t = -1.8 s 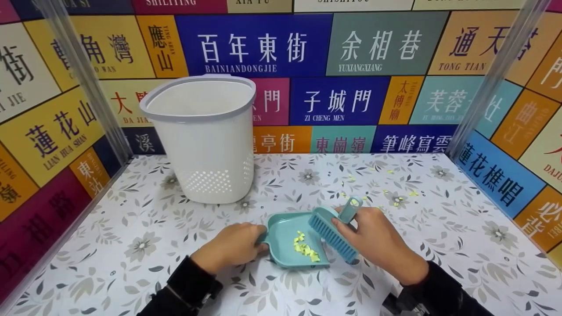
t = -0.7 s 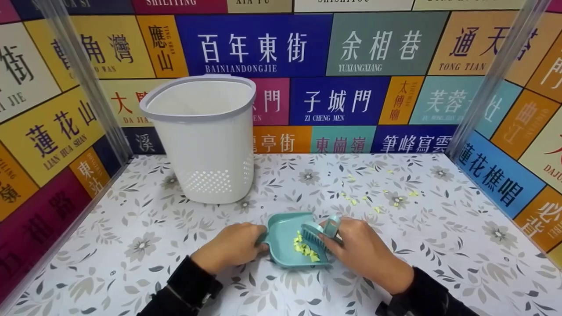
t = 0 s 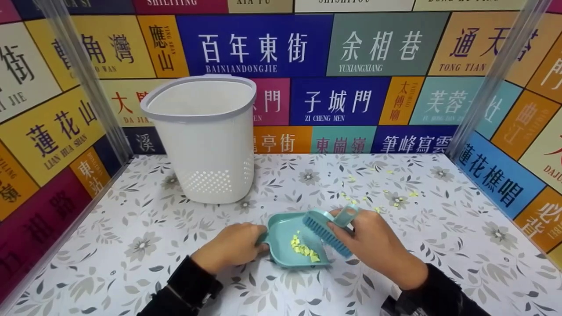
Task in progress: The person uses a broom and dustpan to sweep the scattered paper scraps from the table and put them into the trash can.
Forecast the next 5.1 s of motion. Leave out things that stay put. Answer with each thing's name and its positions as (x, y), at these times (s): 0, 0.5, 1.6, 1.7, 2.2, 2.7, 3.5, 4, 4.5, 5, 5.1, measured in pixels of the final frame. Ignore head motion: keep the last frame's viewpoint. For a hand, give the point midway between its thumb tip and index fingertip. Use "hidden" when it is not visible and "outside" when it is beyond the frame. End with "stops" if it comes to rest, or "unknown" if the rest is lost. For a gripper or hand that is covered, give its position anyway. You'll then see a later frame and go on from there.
teal hand brush: (330, 228) (336, 240) (327, 240) (330, 235) (323, 228) (315, 239) (317, 233) (317, 239) (307, 248) (325, 235) (334, 229)
pile of yellow paper scraps: (304, 249) (304, 249) (291, 252) (291, 252) (291, 252) (290, 252) (288, 252) stops
right hand: (334, 221) (344, 233) (330, 221) (333, 221) (332, 229) (318, 237) (323, 228) (328, 242) (313, 243) (330, 218) (338, 212)

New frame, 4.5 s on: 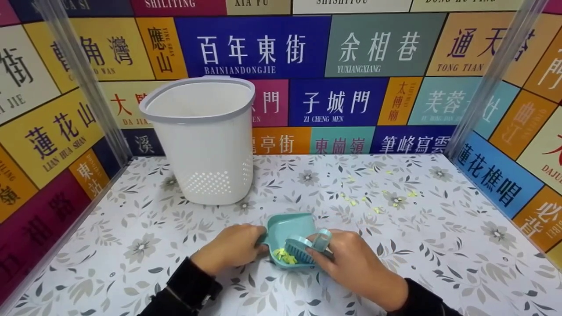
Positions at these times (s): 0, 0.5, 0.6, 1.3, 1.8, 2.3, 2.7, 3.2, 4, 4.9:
teal dustpan: (293, 239) (293, 239) (294, 240) (294, 240) (294, 240) (294, 239) (291, 233) (290, 221) (278, 160) (227, 94)
teal hand brush: (306, 248) (324, 235) (333, 229) (352, 228) stops
pile of yellow paper scraps: (284, 255) (284, 255) (284, 255) (284, 255) (284, 255) (285, 253) (281, 246) (280, 234) (269, 173) (221, 98)
left hand: (270, 244) (271, 244) (271, 244) (270, 244) (270, 243) (271, 241) (266, 237) (260, 224) (248, 167) (202, 99)
right hand: (312, 244) (329, 219) (337, 212) (358, 210) stops

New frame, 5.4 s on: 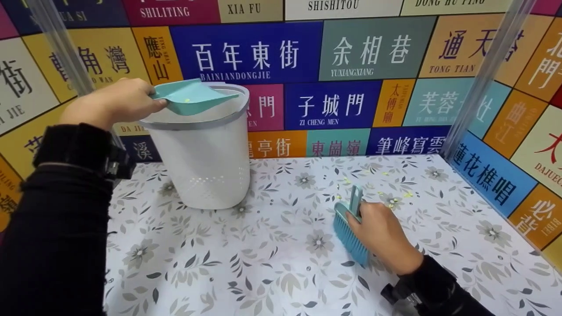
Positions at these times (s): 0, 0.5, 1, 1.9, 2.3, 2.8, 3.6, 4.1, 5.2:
teal dustpan: (193, 97) (176, 101) (175, 97) (198, 86) (192, 89) (183, 99) (183, 98) (198, 104) (260, 165)
pile of yellow paper scraps: (187, 100) (173, 107) (181, 113) hidden hidden hidden hidden hidden hidden
left hand: (166, 104) (149, 107) (147, 99) (169, 78) (163, 80) (155, 105) (158, 108) (173, 114) (236, 178)

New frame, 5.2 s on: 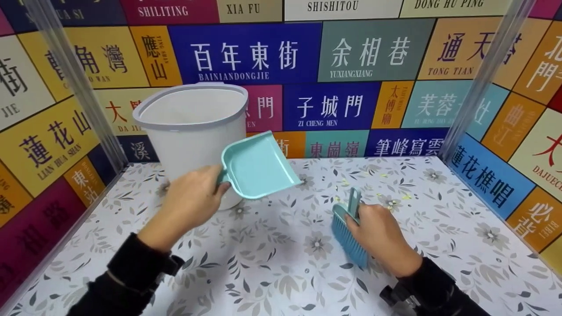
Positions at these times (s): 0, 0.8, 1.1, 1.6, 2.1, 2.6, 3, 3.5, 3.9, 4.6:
teal dustpan: (258, 166) (290, 234) (289, 241) stops
teal hand brush: (349, 230) (348, 230) (349, 230) (348, 231) (342, 232) (365, 207) (393, 196) (424, 187) (418, 190) (406, 192)
left hand: (234, 178) (266, 237) (266, 242) stops
right hand: (355, 216) (356, 215) (354, 215) (355, 217) (347, 220) (372, 200) (405, 191) (432, 189) (428, 195) (417, 196)

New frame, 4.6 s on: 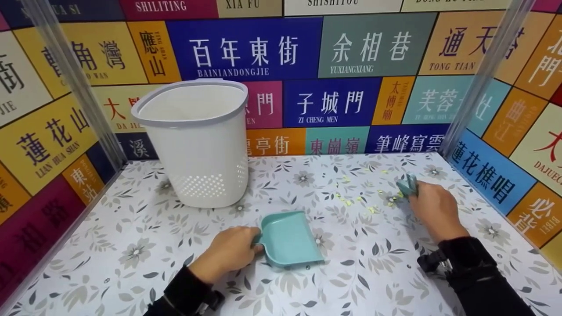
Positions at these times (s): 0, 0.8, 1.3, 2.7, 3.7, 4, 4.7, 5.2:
teal hand brush: (407, 189) (396, 199) (405, 186) (376, 200) (377, 193) (370, 197) (362, 205) (372, 198)
scattered yellow paper scraps: (374, 201) (374, 206) (373, 207) (369, 211) (365, 214) stops
right hand: (418, 192) (408, 192) (418, 192) (391, 199) (390, 199) (385, 199) (376, 206) (386, 200)

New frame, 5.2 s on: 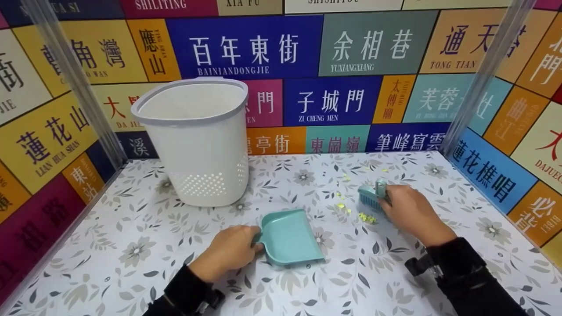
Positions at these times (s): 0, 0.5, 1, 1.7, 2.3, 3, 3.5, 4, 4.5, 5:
teal hand brush: (372, 197) (358, 203) (354, 206) (375, 195) (362, 202) (349, 209) (359, 203) (346, 212) (345, 217) (363, 200)
scattered yellow paper scraps: (364, 216) (363, 217) (363, 217) (360, 218) (358, 218) (349, 223) (349, 224) stops
right hand: (387, 199) (372, 205) (364, 207) (388, 197) (375, 204) (365, 211) (372, 203) (361, 214) (355, 213) (380, 202)

